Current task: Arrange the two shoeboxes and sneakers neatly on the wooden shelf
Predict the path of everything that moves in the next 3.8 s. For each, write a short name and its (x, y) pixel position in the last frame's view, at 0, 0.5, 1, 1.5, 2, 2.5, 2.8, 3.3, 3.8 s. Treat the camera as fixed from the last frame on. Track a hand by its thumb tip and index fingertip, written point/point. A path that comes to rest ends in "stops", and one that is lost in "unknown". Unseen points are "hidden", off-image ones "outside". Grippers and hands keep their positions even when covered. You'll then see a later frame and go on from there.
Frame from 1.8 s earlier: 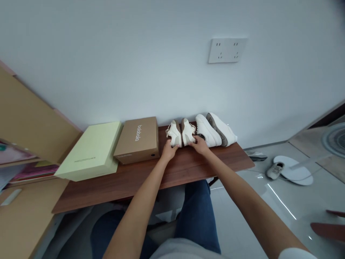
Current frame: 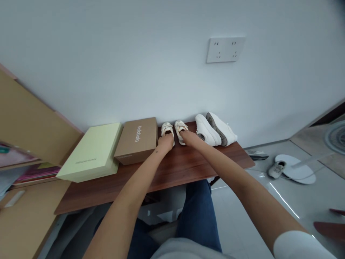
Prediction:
large white sneaker: (208, 131) (207, 131) (204, 132) (202, 132) (200, 133) (202, 133) (203, 134) (203, 134) (201, 130)
large white sneaker: (222, 129) (221, 129) (222, 129) (221, 127) (214, 129) (214, 131) (216, 131) (216, 132) (215, 129)
left hand: (172, 145)/(173, 138) (207, 146)/(202, 140) unknown
right hand: (183, 140)/(180, 136) (215, 129)/(215, 123) (229, 144)/(230, 140) (227, 140)/(226, 136) (221, 142)/(217, 136) (219, 140)/(216, 133) (223, 146)/(221, 141) (226, 167)/(225, 158) (216, 139)/(223, 132)

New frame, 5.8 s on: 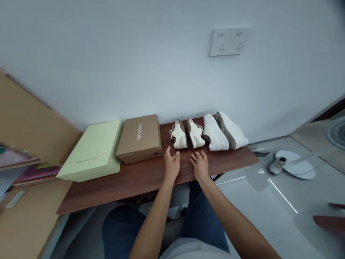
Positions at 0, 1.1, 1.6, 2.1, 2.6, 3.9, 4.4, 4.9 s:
pale yellow shoebox: (93, 150) (93, 150) (93, 150) (90, 152) (76, 157) (93, 155) (95, 153) (90, 154)
left hand: (176, 152)/(170, 147) (151, 155)/(136, 142) (131, 159)/(126, 156) (49, 180)/(71, 174) (22, 179)/(21, 173) (70, 177)/(76, 174) (75, 171)/(81, 169) (51, 190)/(55, 184)
right hand: (198, 153)/(201, 151) (165, 146)/(155, 146) (163, 149)/(167, 142) (92, 177)/(97, 162) (91, 174)/(103, 164) (101, 166)/(122, 154) (104, 162)/(123, 151) (100, 176)/(116, 160)

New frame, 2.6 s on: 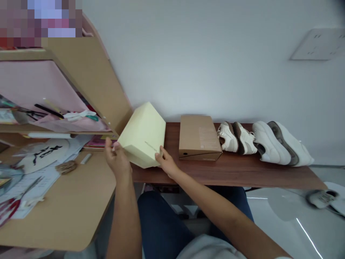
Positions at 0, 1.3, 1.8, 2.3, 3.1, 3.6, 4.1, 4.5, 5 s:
pale yellow shoebox: (143, 135) (153, 137) stops
left hand: (117, 144)/(111, 139) (136, 151)/(137, 150) (139, 147)/(139, 146) (126, 158)/(125, 153) (123, 145)/(122, 142) unknown
right hand: (155, 153)/(158, 147) (162, 148)/(171, 142) (163, 145)/(171, 139) (167, 157)/(171, 146) (161, 146)/(173, 133) (158, 139)/(172, 131) (159, 141)/(174, 132) (162, 144)/(175, 136) (163, 143)/(168, 137)

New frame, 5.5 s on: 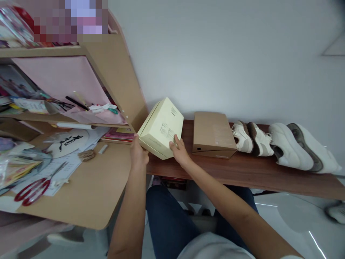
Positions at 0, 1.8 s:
right hand: (170, 141)/(175, 136) (176, 144)/(180, 135)

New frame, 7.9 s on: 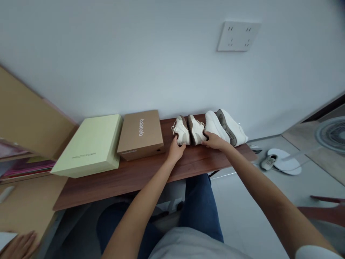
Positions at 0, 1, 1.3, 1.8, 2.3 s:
small cream sneaker: (197, 130) (188, 123) (186, 125) stops
right hand: (201, 143)/(201, 136) (193, 134)/(191, 129) (191, 135)/(188, 130) (197, 130)/(195, 124) (240, 140)/(242, 135)

